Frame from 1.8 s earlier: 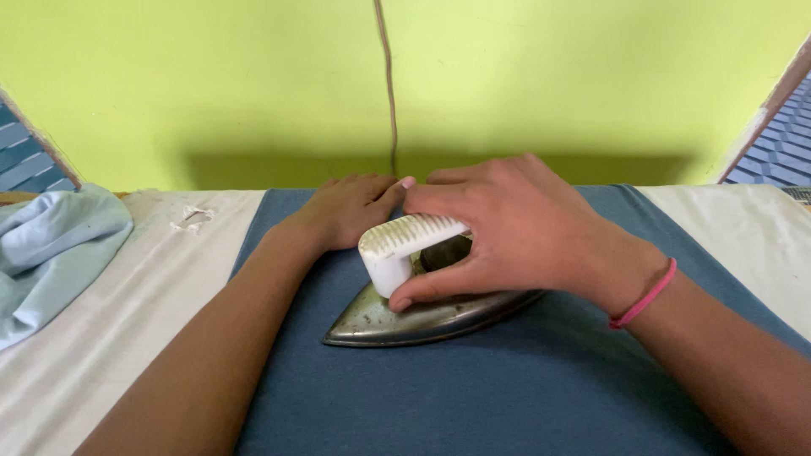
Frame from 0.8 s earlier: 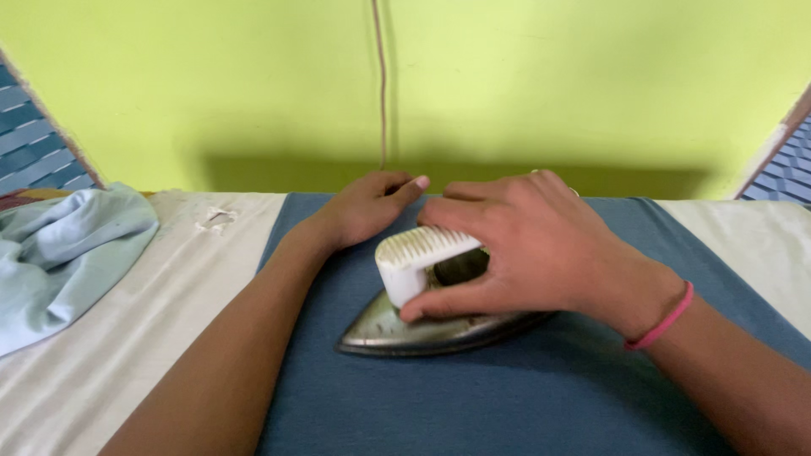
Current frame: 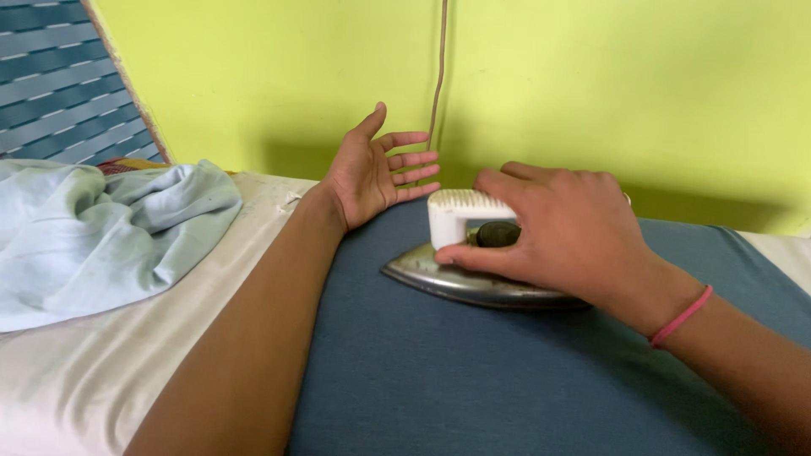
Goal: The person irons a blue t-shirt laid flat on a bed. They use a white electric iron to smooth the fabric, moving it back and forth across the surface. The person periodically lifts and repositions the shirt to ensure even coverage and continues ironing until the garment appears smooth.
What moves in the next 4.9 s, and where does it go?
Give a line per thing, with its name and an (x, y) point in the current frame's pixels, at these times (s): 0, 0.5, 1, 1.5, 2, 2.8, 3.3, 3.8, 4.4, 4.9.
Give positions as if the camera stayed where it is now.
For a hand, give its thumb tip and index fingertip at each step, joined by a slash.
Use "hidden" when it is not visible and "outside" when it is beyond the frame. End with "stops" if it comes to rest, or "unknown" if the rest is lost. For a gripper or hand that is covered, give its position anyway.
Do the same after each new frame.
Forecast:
white-handled electric iron: (497, 253) (486, 247) (455, 357) (442, 278) (540, 220) (628, 288) (652, 239) (671, 212) (757, 284) (763, 239)
left hand: (380, 106)/(428, 138) (378, 103)/(419, 139) (373, 104)/(407, 138) (374, 104)/(411, 137) (450, 190)/(439, 166) (456, 204)/(468, 173) (505, 225)/(502, 190) (533, 203)/(499, 191) (544, 203)/(516, 179) (582, 231)/(565, 193)
right hand: (443, 260)/(493, 198) (436, 247)/(487, 193) (427, 410)/(459, 302) (389, 291)/(430, 208) (478, 212)/(534, 172) (566, 297)/(599, 228) (592, 232)/(636, 180) (605, 197)/(666, 176) (694, 274)/(759, 216) (684, 204)/(764, 200)

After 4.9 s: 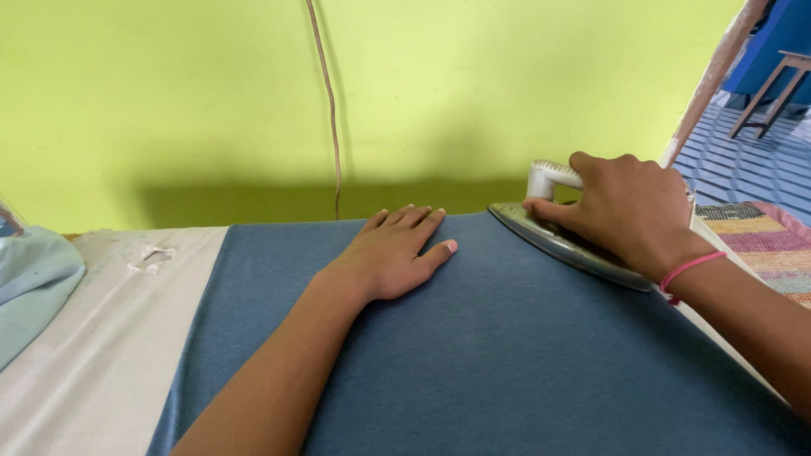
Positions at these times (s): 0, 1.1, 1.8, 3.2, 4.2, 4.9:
white-handled electric iron: (585, 228) (683, 150) (733, 174) (721, 168) stops
blue t-shirt: (437, 339) (437, 339) (437, 339) (444, 341) (452, 333) (448, 346)
left hand: (451, 244)/(437, 210) (453, 244)/(438, 211) (454, 251)/(438, 214) (218, 301)/(209, 263) (153, 287)/(147, 223) (196, 346)/(156, 336)
right hand: (526, 207)/(584, 195) (685, 104)/(720, 131) outside/(741, 167) (620, 262)/(625, 256) (657, 238)/(649, 232) (606, 260)/(633, 253)

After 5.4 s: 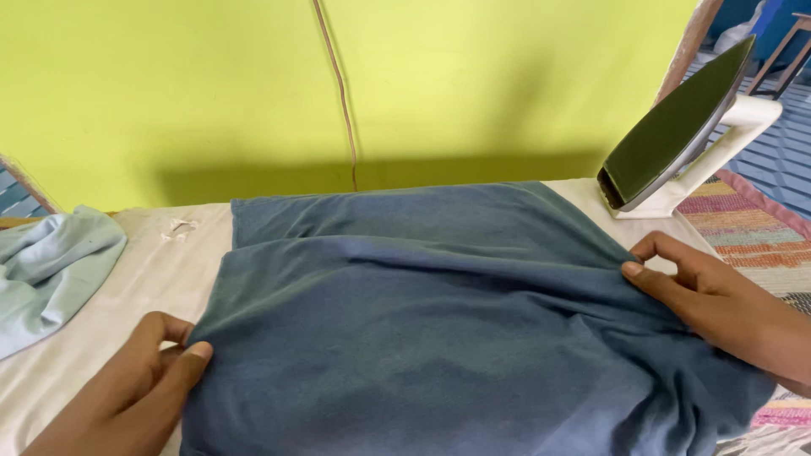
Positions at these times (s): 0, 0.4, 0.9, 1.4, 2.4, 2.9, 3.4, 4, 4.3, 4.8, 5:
white-handled electric iron: (684, 139) (684, 139) (684, 139) (684, 139) (684, 139) (684, 139) (684, 139) (721, 151) (604, 98) (460, 218) (459, 208)
blue t-shirt: (444, 329) (424, 322) (434, 306) (423, 302) (405, 302) (411, 314) stops
left hand: (208, 356)/(200, 353) (121, 274)/(114, 266) (197, 342)/(193, 326) (236, 269)/(224, 283) (235, 207)/(204, 193) (367, 231)/(351, 201) (243, 238)/(217, 204) (414, 233)/(395, 197) (397, 218)/(388, 188) (320, 215)/(304, 201) (254, 205)/(242, 200)
right hand: (634, 278)/(641, 284) (697, 217)/(677, 215) (619, 254)/(641, 265) (570, 233)/(604, 240) (527, 181)/(543, 181) (449, 227)/(452, 193) (565, 205)/(569, 185) (806, 114)/(760, 124) (585, 68)/(637, 69) (416, 224)/(455, 185) (419, 211)/(466, 167)

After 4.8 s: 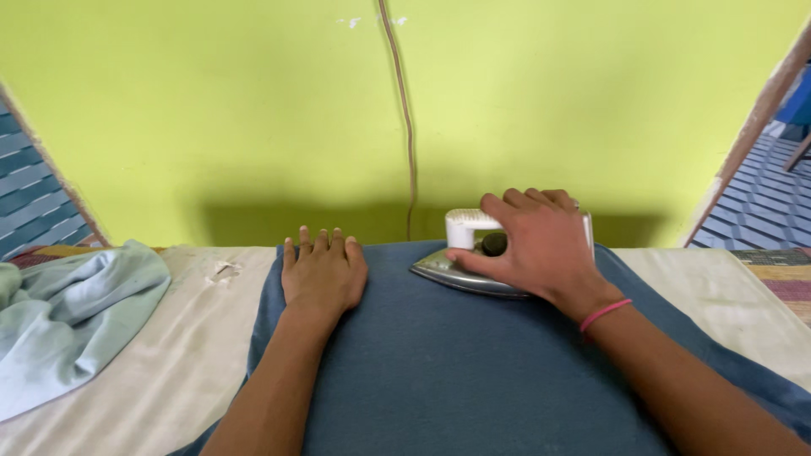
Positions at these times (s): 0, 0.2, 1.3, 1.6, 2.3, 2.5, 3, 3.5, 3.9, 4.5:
white-handled electric iron: (501, 256) (502, 246) (427, 237) (456, 234) (402, 238) (421, 236) (433, 235) (353, 239) (349, 255) (329, 254)
left hand: (350, 244)/(332, 229) (285, 231)/(271, 225) (269, 226)/(248, 212) (258, 233)/(256, 227) (279, 205)/(287, 212) (256, 191)/(285, 211) (246, 168)/(293, 200) (210, 170)/(286, 195) (186, 174)/(269, 194) (148, 166)/(254, 177)
right hand: (453, 259)/(492, 222) (457, 247)/(504, 204) (376, 238)/(423, 200) (405, 237)/(454, 200) (348, 240)/(389, 197) (374, 238)/(410, 200) (381, 237)/(420, 201) (291, 237)/(330, 191) (286, 264)/(332, 215) (262, 263)/(307, 216)

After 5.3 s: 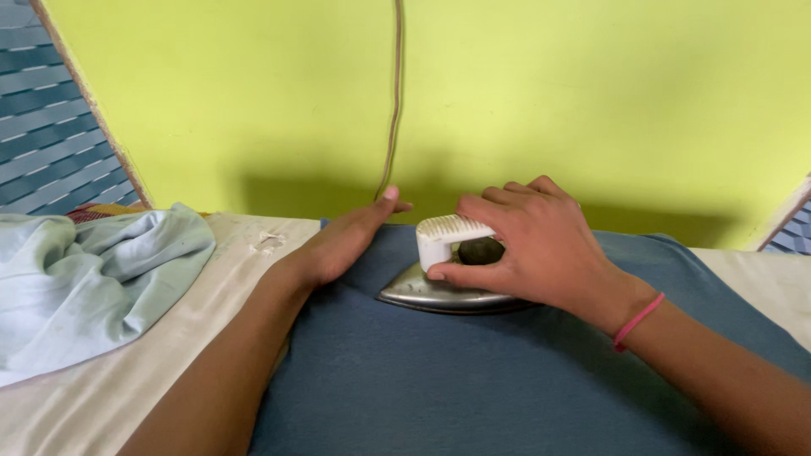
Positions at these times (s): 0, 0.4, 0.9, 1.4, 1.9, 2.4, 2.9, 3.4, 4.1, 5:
white-handled electric iron: (479, 266) (514, 249) (589, 222) (614, 220) (615, 228) (576, 245) (591, 233) (530, 265) (533, 261) (471, 245)
left hand: (384, 197)/(397, 213) (407, 194)/(382, 200) (466, 213)/(441, 191) (500, 231)/(485, 209) (479, 222)/(457, 207) (464, 223)/(446, 211) (445, 219)/(445, 198) (362, 157)/(380, 163) (353, 170)/(362, 175) (369, 230)/(349, 220)
right hand: (437, 277)/(470, 222) (467, 247)/(505, 204) (536, 219)/(578, 192) (561, 210)/(602, 190) (559, 220)/(605, 197) (524, 240)/(567, 209) (539, 224)/(586, 195) (476, 264)/(521, 214) (480, 254)/(533, 220) (415, 237)/(474, 210)

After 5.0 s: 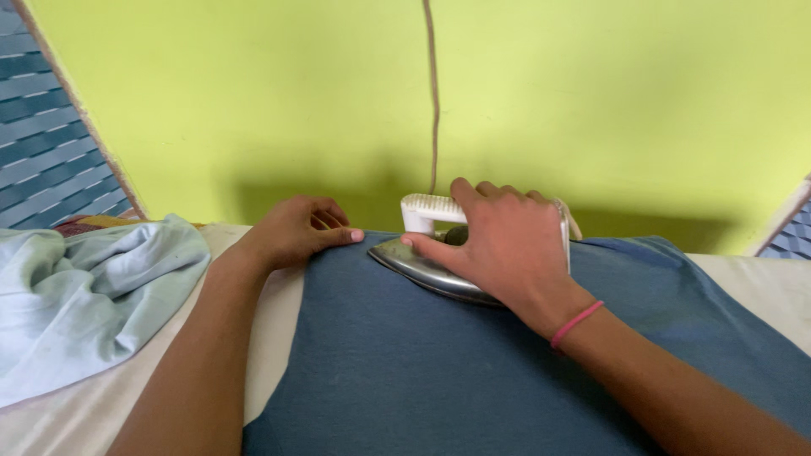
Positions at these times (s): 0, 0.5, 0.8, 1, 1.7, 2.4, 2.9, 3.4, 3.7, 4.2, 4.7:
white-handled electric iron: (466, 251) (438, 254) (418, 250) (409, 264) (415, 251) (398, 253) (394, 272) (393, 259) (387, 273) (401, 266) (404, 281)
left hand: (364, 236)/(344, 227) (334, 228)/(330, 229) (334, 241)/(335, 231) (331, 238)/(333, 228) (335, 244)/(319, 227) (335, 239)/(330, 217) (331, 221)/(327, 194) (338, 229)/(333, 198) (337, 227)/(336, 197) (351, 231)/(343, 199) (346, 233)/(343, 203)
right hand: (410, 243)/(470, 215) (381, 253)/(437, 212) (357, 247)/(415, 206) (349, 265)/(411, 220) (353, 249)/(414, 212) (345, 261)/(384, 198) (352, 290)/(387, 220) (337, 269)/(382, 206) (338, 292)/(375, 222) (356, 279)/(391, 215) (361, 295)/(397, 232)

